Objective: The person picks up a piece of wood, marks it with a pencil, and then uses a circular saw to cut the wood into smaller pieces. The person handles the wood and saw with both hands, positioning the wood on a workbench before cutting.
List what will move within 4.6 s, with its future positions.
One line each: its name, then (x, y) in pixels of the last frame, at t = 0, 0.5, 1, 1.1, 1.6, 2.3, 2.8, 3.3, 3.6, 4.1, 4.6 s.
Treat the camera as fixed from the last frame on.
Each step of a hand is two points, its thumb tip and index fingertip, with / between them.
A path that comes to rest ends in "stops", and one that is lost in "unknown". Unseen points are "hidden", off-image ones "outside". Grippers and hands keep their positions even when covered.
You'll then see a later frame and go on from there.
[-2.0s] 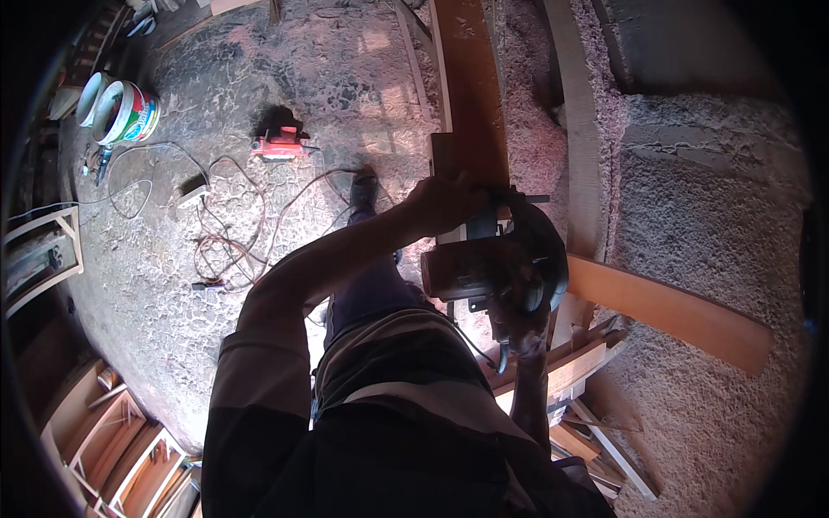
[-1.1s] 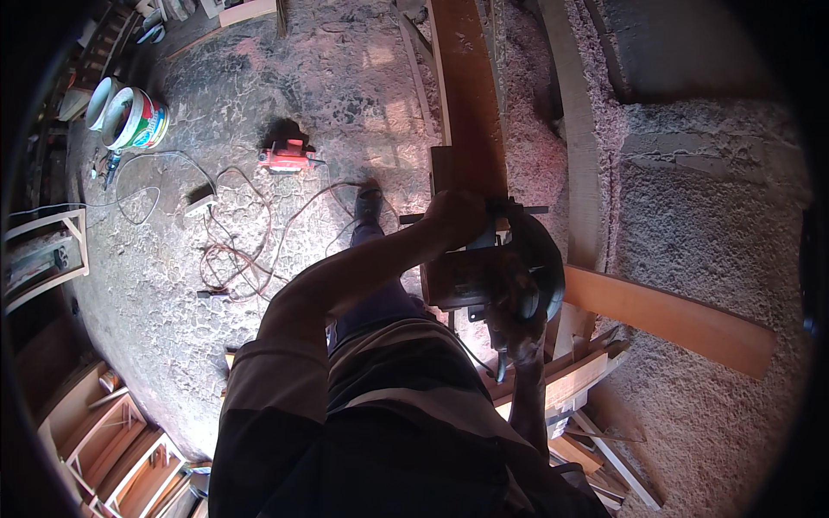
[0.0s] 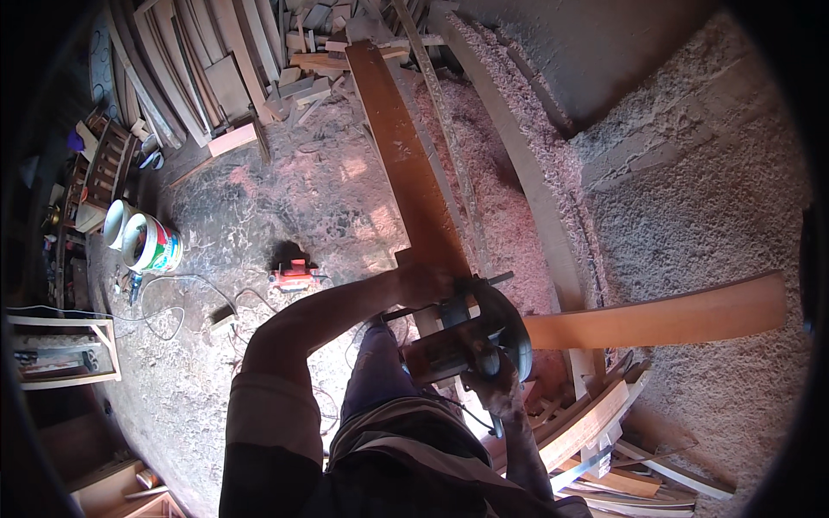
circular saw: (474, 339) (468, 344) (470, 348) (468, 351) (467, 352) (464, 341) (467, 324) (462, 305) (458, 302) (454, 279) (454, 249)
brown wooden plank: (412, 188) (419, 216) (418, 229) (418, 230) (412, 232) (413, 218) (415, 195) (416, 183) (413, 182) (415, 170) (446, 138)
left hand: (429, 304)/(444, 294) (400, 289)/(417, 254) (397, 297)/(422, 253) (398, 299)/(424, 254) (399, 299)/(422, 259) (399, 285)/(426, 253) (402, 246)/(418, 225) (391, 255)/(417, 223) (393, 236)/(411, 209) (388, 234)/(408, 205) (406, 269)/(410, 279)
right hand: (462, 376)/(474, 352) (466, 368)/(474, 359) (468, 376)/(477, 364) (469, 377)/(478, 366) (470, 381)/(479, 366) (463, 370)/(473, 359) (460, 356)/(470, 341) (454, 339)/(461, 318) (448, 334)/(458, 312) (443, 310)/(455, 283) (446, 289)/(461, 254)

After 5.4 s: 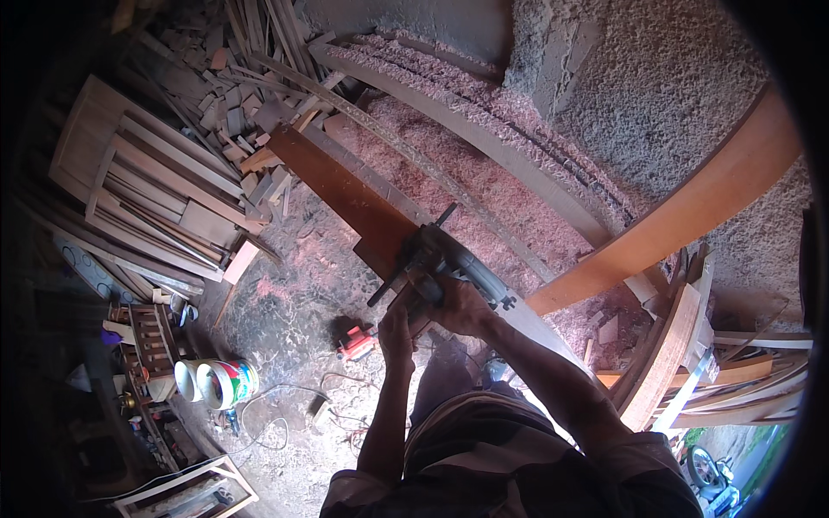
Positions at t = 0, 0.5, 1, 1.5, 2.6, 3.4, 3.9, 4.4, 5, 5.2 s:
circular saw: (433, 269) (423, 260) (419, 244) (410, 234) (390, 219) (381, 213) (377, 203) (371, 198) (364, 190) (362, 187)
left hand: (399, 303)/(407, 304) (388, 291)/(397, 292) (375, 278)/(381, 282) (365, 265)/(370, 270) (456, 314)/(452, 303) (329, 263)/(352, 267) (327, 245)/(348, 256) (319, 240)/(339, 249) (313, 227)/(332, 238) (309, 222)/(329, 233)
right hand: (425, 307)/(422, 273) (418, 289)/(412, 262) (409, 278)/(404, 257) (392, 264)/(393, 247) (372, 243)/(371, 230) (366, 236)/(366, 222) (356, 228)/(356, 217) (348, 218)/(348, 209) (335, 209)/(330, 189) (334, 209)/(327, 185)

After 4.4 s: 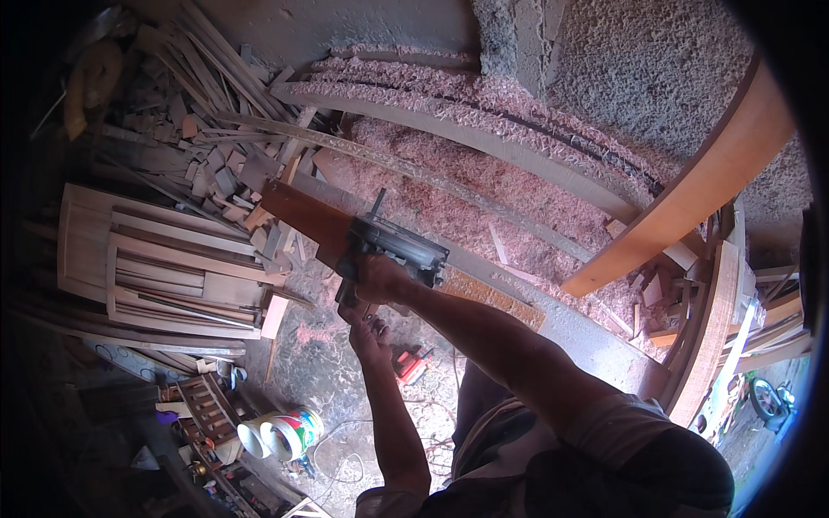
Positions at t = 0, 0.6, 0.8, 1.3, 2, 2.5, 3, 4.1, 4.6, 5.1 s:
circular saw: (381, 253) (371, 247) (368, 244) (358, 239) (340, 235) (334, 233) (333, 223) (317, 215) (311, 212) (300, 210)
left hand: (342, 311)/(366, 309) (332, 301)/(355, 302) (327, 296)/(350, 297) (319, 291)/(339, 291) (305, 285)/(323, 287) (306, 280)/(324, 279) (308, 274)/(319, 278) (286, 262)/(302, 266) (279, 259)/(297, 265) (272, 254)/(290, 258)
right hand: (365, 287)/(362, 274) (348, 281)/(336, 258) (346, 280)/(331, 255) (333, 269)/(324, 249) (314, 262)/(312, 249) (313, 257)/(318, 249) (309, 249)/(309, 238) (288, 239)/(288, 230) (282, 236)/(282, 222) (275, 234)/(275, 222)

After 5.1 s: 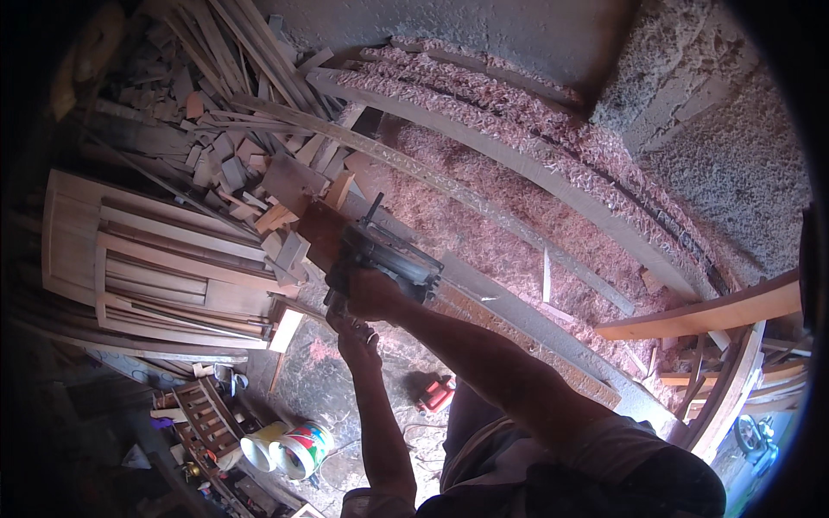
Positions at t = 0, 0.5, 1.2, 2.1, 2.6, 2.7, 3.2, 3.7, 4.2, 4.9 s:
circular saw: (378, 264) (355, 263) (335, 256) (316, 243) (303, 236) (300, 235) (292, 226) (286, 219) (302, 234) (519, 322)
left hand: (336, 316)/(355, 317) (324, 312)/(346, 312) (310, 302)/(332, 303) (296, 286)/(315, 287) (286, 278)/(305, 278) (283, 276)/(302, 276) (276, 267)/(294, 268) (267, 260)/(286, 259) (287, 285)/(291, 276) (368, 227)/(368, 219)
right hand: (353, 303)/(348, 282) (344, 291)/(337, 267) (325, 284)/(328, 261) (307, 265)/(310, 242) (295, 257)/(297, 238) (291, 255)/(293, 236) (282, 244)/(284, 227) (272, 236)/(276, 223) (304, 267)/(303, 244) (525, 363)/(536, 319)

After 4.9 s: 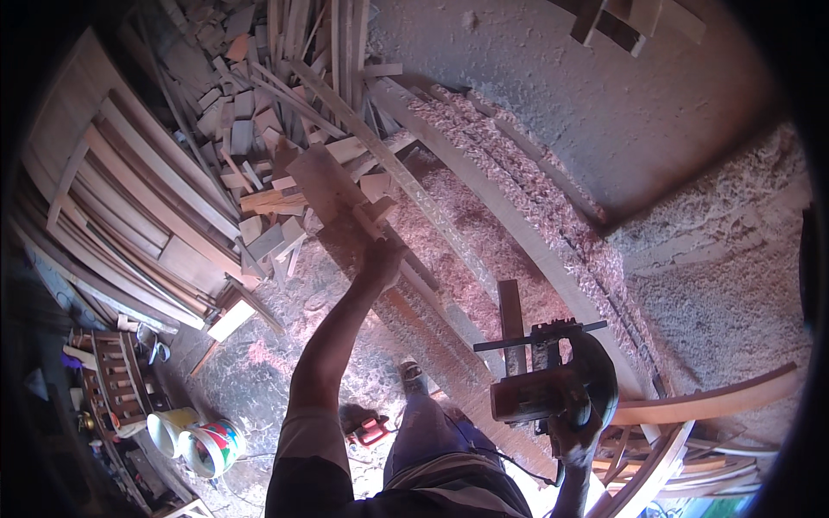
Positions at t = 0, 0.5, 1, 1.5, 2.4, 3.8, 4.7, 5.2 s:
circular saw: (557, 386) (615, 421) (647, 463) (637, 502) outside outside stops
brown wooden plank: (421, 330) (421, 330) (434, 365) (438, 366) (497, 299) (577, 265) (585, 260) (569, 252)
orange wooden plank: (700, 405) (700, 405) (700, 405) (700, 405) (700, 405) (700, 405) (700, 405) (715, 399)
long thin wood strip: (412, 263) (477, 246) (535, 360) stops
left hand: (397, 259)/(398, 250) (487, 245)/(491, 221) (438, 344)/(418, 348) (442, 353)/(442, 351) (507, 284)/(493, 282) (577, 243)/(569, 241) (646, 315)/(636, 312) (708, 398)/(706, 380)
right hand: (557, 418)/(571, 385) (608, 452)/(620, 431) (638, 487)/(646, 471) outside/(634, 512) outside outside outside outside

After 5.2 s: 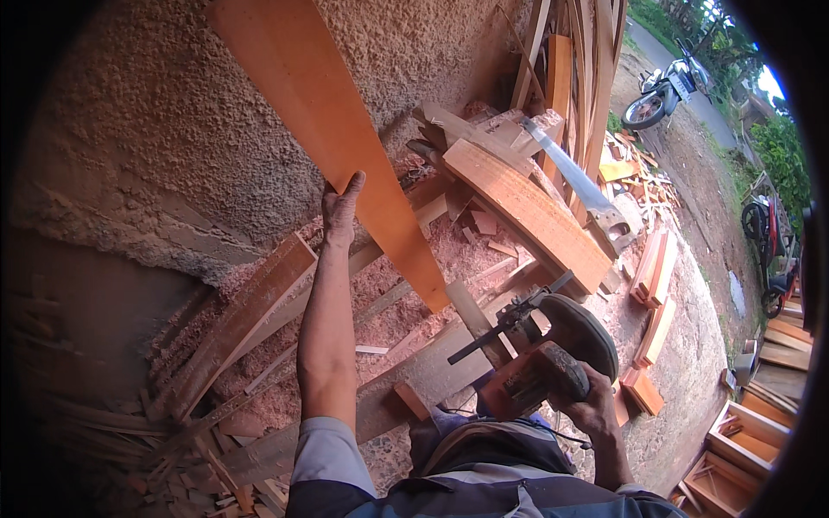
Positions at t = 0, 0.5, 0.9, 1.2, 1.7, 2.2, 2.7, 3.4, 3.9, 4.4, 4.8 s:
circular saw: (544, 360) (599, 314) (607, 311) (606, 310) (600, 356) (577, 430) (503, 432) (477, 406) (489, 421) (488, 409) (542, 362)
orange wooden plank: (356, 162) (346, 159) (340, 187) (264, 289) (232, 432) (234, 476) (283, 476) (336, 461) (332, 458) (342, 454) (383, 432)
left hand: (358, 174)/(346, 166) (430, 250)/(417, 245) (403, 245)/(385, 240) (292, 306)/(268, 287) (175, 485)/(165, 452) (207, 502)/(207, 482) (269, 483)/(277, 469) (311, 477)/(323, 458) (318, 473)/(330, 455) (305, 477)/(315, 455) (335, 468)/(340, 450)
right hand: (551, 399)/(558, 369) (604, 356)/(608, 327) (616, 346)/(619, 317) (617, 349)/(618, 318) (618, 396)/(623, 370) (543, 420)/(547, 397) (445, 426)/(445, 406) (492, 441)/(494, 422) (525, 450)/(528, 434) (523, 446)/(526, 428) (579, 391)/(575, 377)

